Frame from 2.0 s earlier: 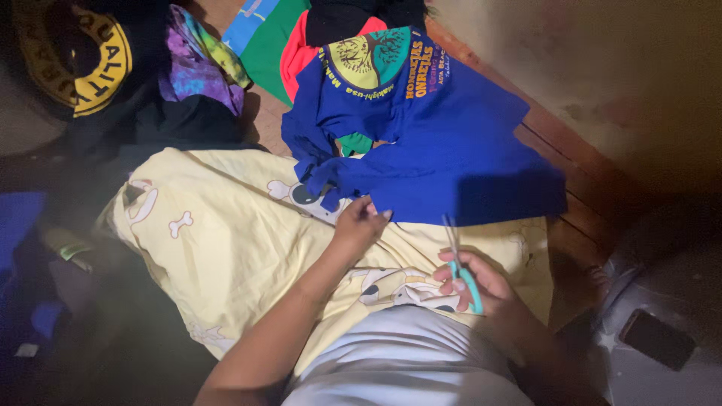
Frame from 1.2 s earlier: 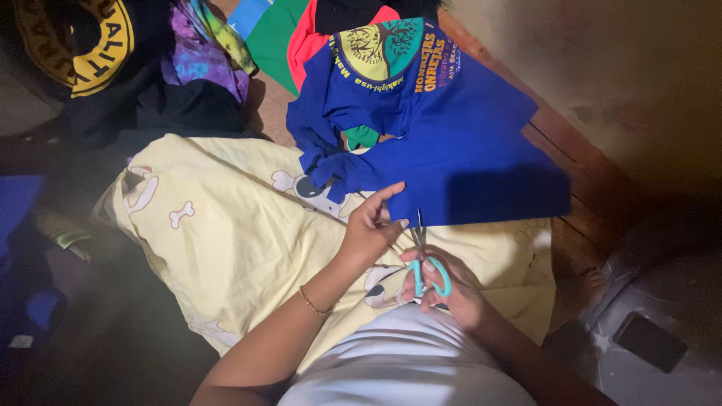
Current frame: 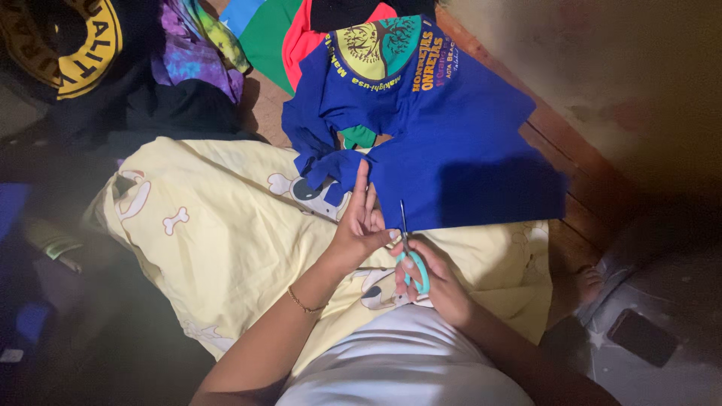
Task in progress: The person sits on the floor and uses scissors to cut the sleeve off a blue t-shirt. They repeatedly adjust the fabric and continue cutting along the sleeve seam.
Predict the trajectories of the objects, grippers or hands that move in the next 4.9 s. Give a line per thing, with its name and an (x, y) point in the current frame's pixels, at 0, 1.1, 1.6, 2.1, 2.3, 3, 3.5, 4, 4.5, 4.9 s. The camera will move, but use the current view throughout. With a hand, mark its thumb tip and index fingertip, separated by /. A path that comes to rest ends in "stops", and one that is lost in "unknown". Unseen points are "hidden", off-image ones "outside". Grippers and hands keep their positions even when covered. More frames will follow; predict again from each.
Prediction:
teal-handled scissors: (408, 253) (405, 239) (403, 231) (401, 226) (400, 226) (399, 223) (401, 222) (402, 219) (447, 267) (460, 270)
left hand: (395, 235)/(358, 162) (392, 232)/(358, 162) (393, 234)/(384, 174) (391, 238)/(363, 161) (389, 238)/(358, 159) (389, 243)/(363, 162) (391, 249)/(366, 166) (389, 245)/(367, 167) (392, 218)/(395, 202) (406, 227)/(392, 220)
right hand: (406, 260)/(394, 256) (399, 243)/(388, 243) (396, 234)/(387, 239) (395, 227)/(386, 237) (393, 229)/(385, 237) (392, 228)/(386, 231) (389, 226)/(386, 227) (390, 221)/(384, 224) (450, 276)/(431, 265) (469, 278)/(445, 272)

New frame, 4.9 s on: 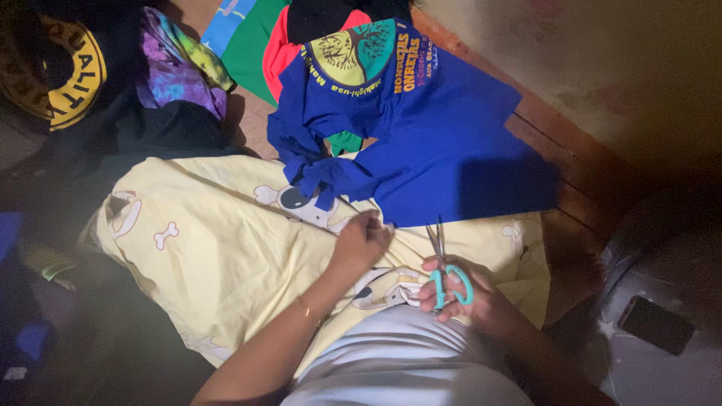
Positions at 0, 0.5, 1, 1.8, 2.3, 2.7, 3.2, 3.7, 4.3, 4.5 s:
teal-handled scissors: (443, 266) (444, 273) (412, 265) (402, 247) (400, 246) (399, 243) (398, 244) (394, 244) (392, 235) (391, 234)
left hand: (389, 228)/(377, 222) (395, 201)/(383, 202) (393, 213)/(388, 168) (385, 225)/(387, 176) (385, 221)/(378, 158) (385, 219)/(378, 163) (381, 222)/(380, 167) (381, 223)/(369, 157) stops
right hand: (451, 273)/(430, 269) (453, 275)/(426, 273) (420, 268)/(399, 264) (402, 255)/(387, 250) (400, 252)/(384, 246) (400, 248)/(383, 241) (397, 251)/(383, 246) (392, 252)/(381, 247) (389, 242)/(379, 239) (387, 241)/(378, 238)

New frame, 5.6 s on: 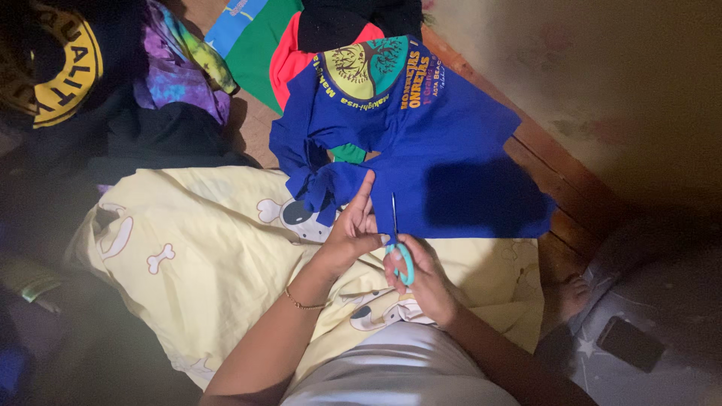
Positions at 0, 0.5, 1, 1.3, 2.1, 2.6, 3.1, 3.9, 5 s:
teal-handled scissors: (398, 244) (399, 235) (399, 231) (398, 229) (397, 224) (398, 232) (451, 288) (433, 281) (417, 264)
left hand: (385, 244)/(373, 170) (382, 247)/(362, 167) (384, 247)/(366, 168) (383, 249)/(366, 169) (384, 248)/(367, 169) (374, 243)/(372, 173) (372, 221)/(366, 215) (406, 235)/(401, 197) (400, 240)/(393, 190)
right hand: (394, 249)/(384, 251) (394, 239)/(384, 245) (393, 236)/(383, 238) (393, 233)/(382, 234) (389, 229)/(381, 229) (397, 239)/(385, 238) (461, 298)/(426, 288) (443, 285)/(416, 281) (417, 273)/(402, 265)

